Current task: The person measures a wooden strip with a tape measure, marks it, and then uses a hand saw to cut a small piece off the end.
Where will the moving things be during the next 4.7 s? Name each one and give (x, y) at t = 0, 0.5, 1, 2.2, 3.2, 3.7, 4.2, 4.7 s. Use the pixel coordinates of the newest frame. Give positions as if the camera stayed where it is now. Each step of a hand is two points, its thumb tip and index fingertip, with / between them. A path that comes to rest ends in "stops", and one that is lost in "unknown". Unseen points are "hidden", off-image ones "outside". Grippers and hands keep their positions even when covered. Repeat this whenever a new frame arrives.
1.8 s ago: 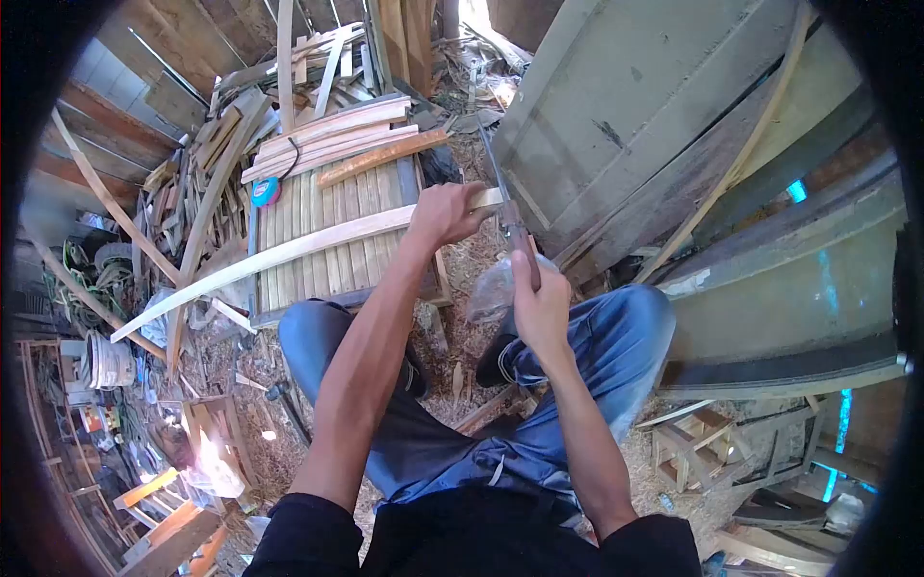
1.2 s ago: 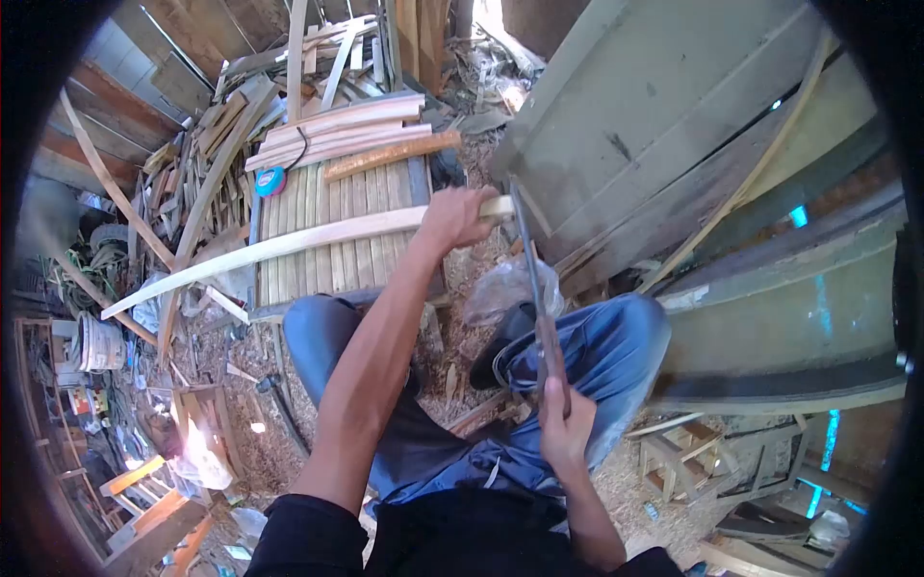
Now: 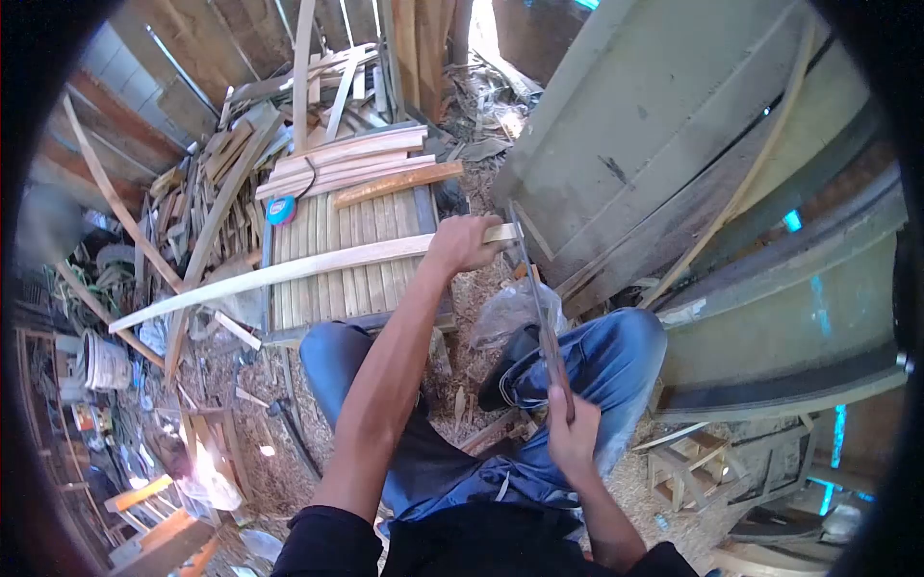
hand saw with wooden handle: (541, 310) (540, 305) (532, 272) (536, 288) (523, 243) (528, 259) (535, 289) (539, 318)
right hand: (553, 384)/(547, 403) (553, 376)/(546, 396) (545, 331)/(545, 353) (552, 362)/(548, 383) (540, 310)/(540, 334) (542, 315)/(540, 331) (552, 367)/(551, 387) (552, 390)/(547, 400)

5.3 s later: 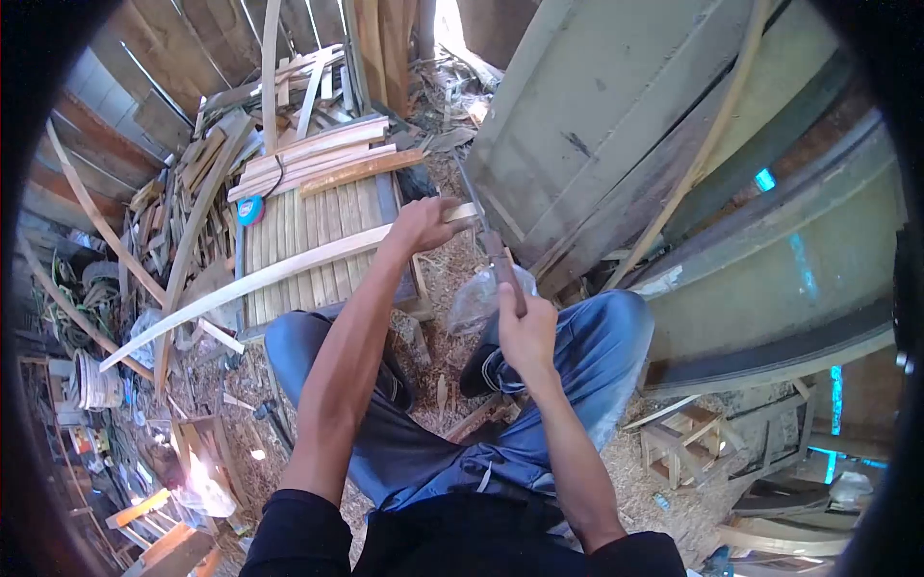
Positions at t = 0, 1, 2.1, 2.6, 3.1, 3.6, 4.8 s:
long pale wooden strip: (286, 268) (287, 279) (275, 278) (281, 270) (280, 279) (279, 287) (291, 281)
hand saw with wooden handle: (485, 226) (500, 260) (481, 215) (531, 242) (494, 253) (537, 249) (512, 304)
left hand: (472, 225)/(456, 206) (466, 227)/(459, 208) (470, 231)/(457, 211) (472, 239)/(465, 238) (473, 242)/(460, 225) (469, 250)/(465, 225) (473, 230)/(459, 238)
right hand: (511, 292)/(514, 320) (529, 330)/(528, 355) (513, 278)/(503, 311) (547, 302)/(524, 325) (529, 314)/(529, 313) (584, 319)/(572, 342) (520, 363)/(518, 371)

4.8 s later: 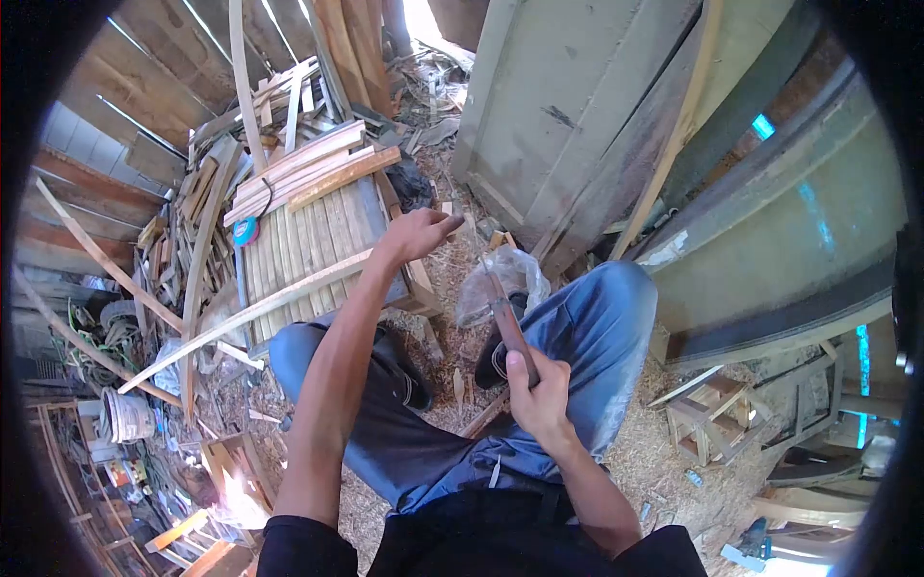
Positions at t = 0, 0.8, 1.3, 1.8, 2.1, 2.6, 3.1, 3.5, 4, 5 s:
hand saw with wooden handle: (497, 291) (486, 282) (473, 245) (471, 235) (476, 247) (466, 228) (469, 235) (465, 242) (464, 227) (479, 230)
left hand: (455, 220)/(446, 230) (460, 220)/(443, 240) (460, 218)/(453, 221) (459, 218)/(450, 227) (461, 220)/(453, 222) (462, 215)/(454, 220) (460, 214)/(453, 217) (459, 213)/(448, 221) (454, 239)/(446, 218) (449, 218)/(442, 203)
right hand: (510, 353)/(512, 361) (508, 366)/(505, 366) (489, 315)/(490, 330) (487, 309)/(491, 323) (492, 317)/(492, 328) (491, 302)/(494, 311) (486, 299)/(493, 323) (484, 306)/(487, 317) (481, 283)/(488, 299) (525, 305)/(521, 338)

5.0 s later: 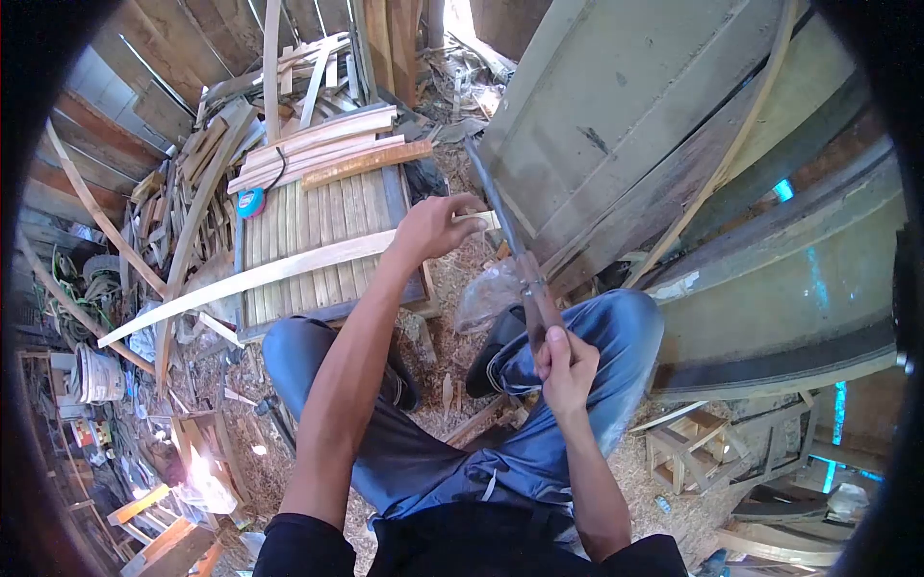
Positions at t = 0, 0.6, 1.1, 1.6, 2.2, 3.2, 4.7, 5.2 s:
long pale wooden strip: (294, 265) (297, 263) (292, 272) (278, 274) (287, 271) stops
hand saw with wooden handle: (515, 245) (507, 242) (517, 269) (506, 246) (519, 286) (513, 261) (510, 269) (520, 278)
left hand: (480, 226)/(473, 208) (483, 234)/(472, 209) (481, 224)/(473, 206) (483, 224)/(471, 206) (481, 226)/(470, 205) (479, 215)/(465, 199) (484, 216)/(472, 211) (484, 213)/(460, 228)
right hand: (552, 328)/(542, 360) (539, 315)/(530, 351) (547, 342)/(537, 374) (531, 316)/(529, 326) (547, 368)/(540, 400) (535, 334)/(531, 347) (524, 343)/(521, 360) (535, 362)/(527, 377)

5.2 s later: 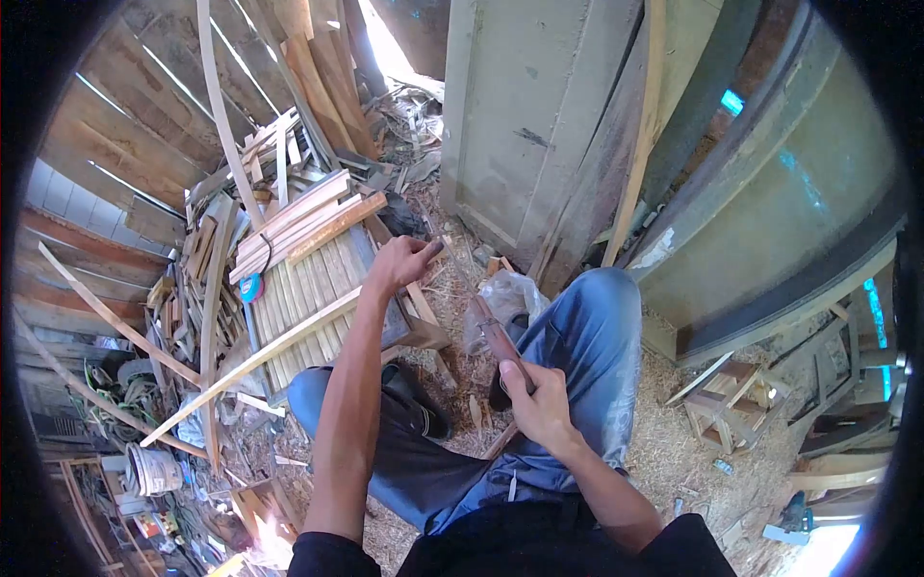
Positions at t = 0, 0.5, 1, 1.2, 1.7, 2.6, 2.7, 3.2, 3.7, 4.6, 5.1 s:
hand saw with wooden handle: (472, 293) (477, 294) (457, 265) (466, 292) (479, 299) (479, 312) (473, 297) (460, 274) (447, 258) (457, 217) (464, 245)
left hand: (439, 242)/(427, 261) (439, 248)/(432, 255) (438, 246)/(429, 253) (435, 244)/(427, 251) (438, 241)/(430, 252) (438, 242)/(431, 248) (440, 244)/(433, 250) (443, 246)/(430, 259) (438, 248)/(429, 250) stops
right hand: (504, 364)/(508, 380) (506, 361)/(508, 375) (484, 321)/(491, 338) (495, 361)/(498, 364) (503, 360)/(506, 363) (512, 381)/(513, 387) (503, 369)/(507, 379) (492, 328)/(499, 347) (471, 302)/(482, 322) (494, 266)/(514, 277) (498, 293)/(505, 284)

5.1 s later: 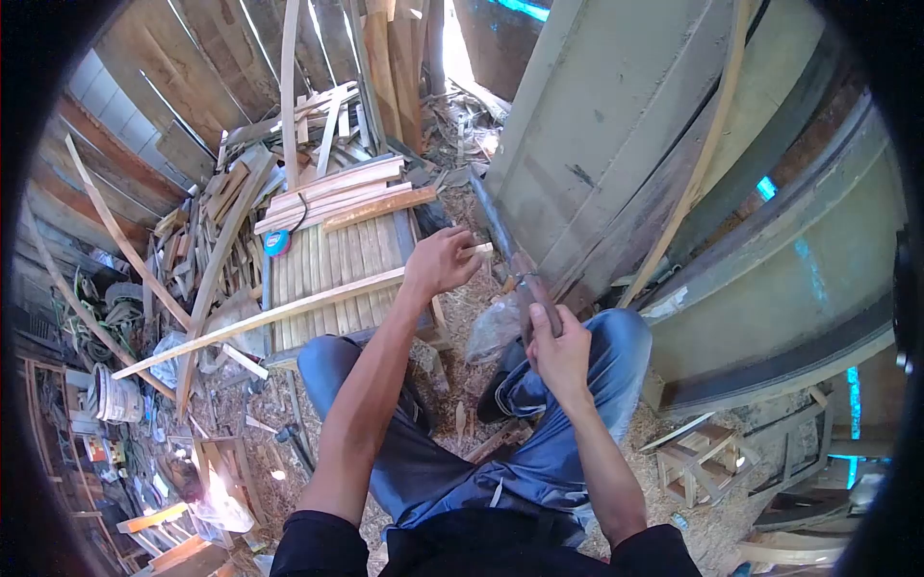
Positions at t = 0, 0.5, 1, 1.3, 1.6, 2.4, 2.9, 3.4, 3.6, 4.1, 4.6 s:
long pale wooden strip: (302, 306) (299, 306) (299, 307) (298, 307) (294, 314) (301, 311) (302, 322) (303, 320) (304, 319) (297, 325) (293, 330)
hand saw with wooden handle: (513, 257) (499, 252) (494, 255) (506, 302) (491, 266) (508, 256) (514, 279) (508, 290) (503, 290) (489, 260) (491, 255)
left hand: (481, 256)/(470, 248) (478, 255)/(470, 244) (478, 259)/(466, 246) (476, 259)/(466, 245) (479, 262)/(466, 251) (483, 254)/(468, 255) (488, 278)/(467, 259) (470, 244)/(460, 251) (464, 244)/(456, 248) (472, 252)/(466, 255) (486, 274)/(474, 251)
right hand: (535, 307)/(539, 302) (521, 307)/(523, 323) (512, 314)/(519, 306) (525, 373)/(536, 386) (507, 322)/(516, 329) (533, 297)/(535, 319) (539, 333)/(542, 351) (532, 353)/(539, 369) (523, 346)/(534, 365) (503, 314)/(511, 321) (511, 309)/(518, 318)

